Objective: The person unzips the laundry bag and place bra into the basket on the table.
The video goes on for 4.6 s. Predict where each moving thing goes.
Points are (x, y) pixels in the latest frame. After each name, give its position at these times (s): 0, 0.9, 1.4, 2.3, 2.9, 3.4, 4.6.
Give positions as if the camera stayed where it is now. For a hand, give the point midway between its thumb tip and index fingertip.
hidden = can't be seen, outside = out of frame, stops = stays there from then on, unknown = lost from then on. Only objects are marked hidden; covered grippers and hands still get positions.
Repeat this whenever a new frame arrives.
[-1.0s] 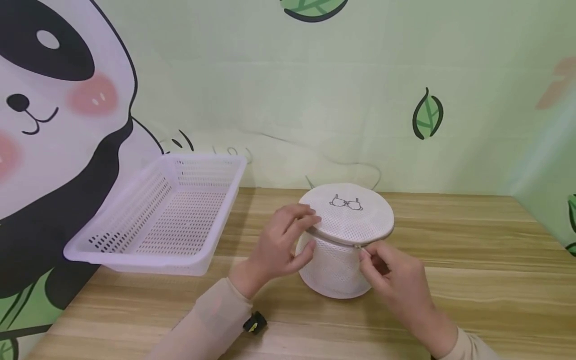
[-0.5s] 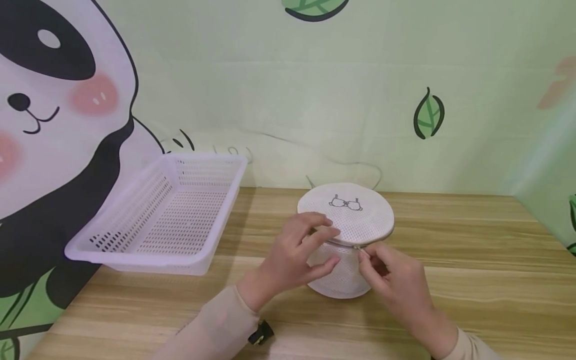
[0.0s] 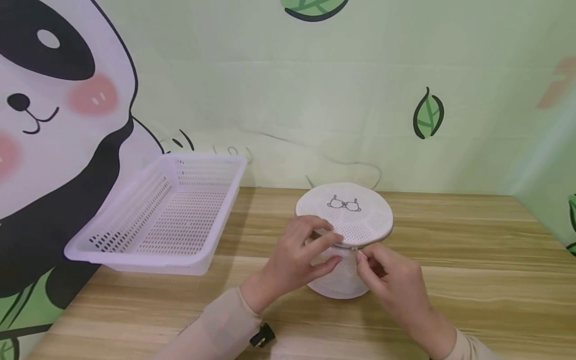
left hand: (332, 242) (328, 241) (325, 239) (322, 237) (318, 234) (315, 233) (307, 226)
right hand: (352, 254) (348, 255) (351, 254) (354, 252) (357, 251) (360, 250) (365, 246)

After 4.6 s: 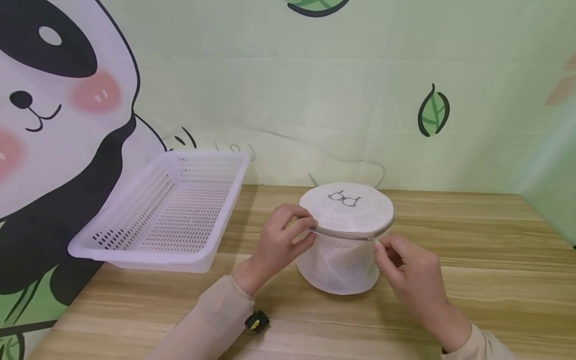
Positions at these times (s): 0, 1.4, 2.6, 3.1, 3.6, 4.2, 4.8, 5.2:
left hand: (310, 223) (306, 220) (335, 244) (334, 242) (331, 241) (328, 239) (326, 237) (324, 236)
right hand: (369, 244) (370, 244) (356, 251) (349, 254) stops

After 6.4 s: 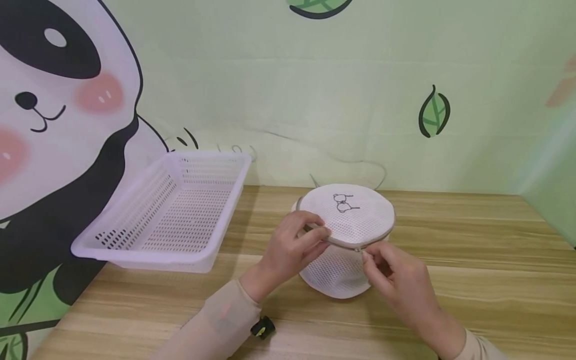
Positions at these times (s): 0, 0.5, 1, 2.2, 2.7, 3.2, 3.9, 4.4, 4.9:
left hand: (322, 233) (322, 232) (320, 231) (315, 227) (312, 225) (308, 222) (313, 224) (319, 229) (328, 238)

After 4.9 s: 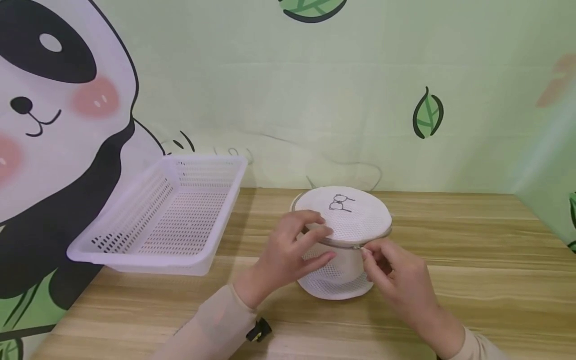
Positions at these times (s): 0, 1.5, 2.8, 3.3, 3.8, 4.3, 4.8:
left hand: (325, 238) (330, 246) (321, 241) (319, 239) (314, 234) (312, 231) (310, 229)
right hand: (357, 249) (342, 259) (347, 255) (350, 254) (353, 252) (356, 251) (360, 250)

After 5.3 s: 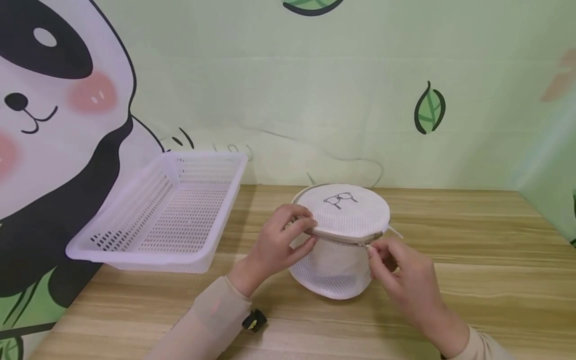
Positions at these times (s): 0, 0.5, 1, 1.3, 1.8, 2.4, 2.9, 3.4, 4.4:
left hand: (310, 225) (316, 229) (327, 238) (332, 243) (336, 248) (334, 245) (330, 244) (327, 242) (325, 240)
right hand: (362, 247) (364, 247) (360, 248) (357, 251) (350, 256) (346, 261) (345, 262) (347, 261) (351, 259)

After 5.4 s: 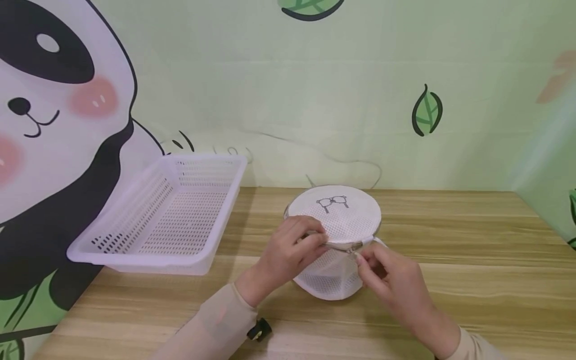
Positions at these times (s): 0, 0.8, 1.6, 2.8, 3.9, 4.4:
left hand: (321, 239) (325, 241) (318, 234) (284, 219) (292, 223) (292, 227)
right hand: (351, 255) (357, 254) (381, 228) (383, 214) (357, 217) (334, 225)

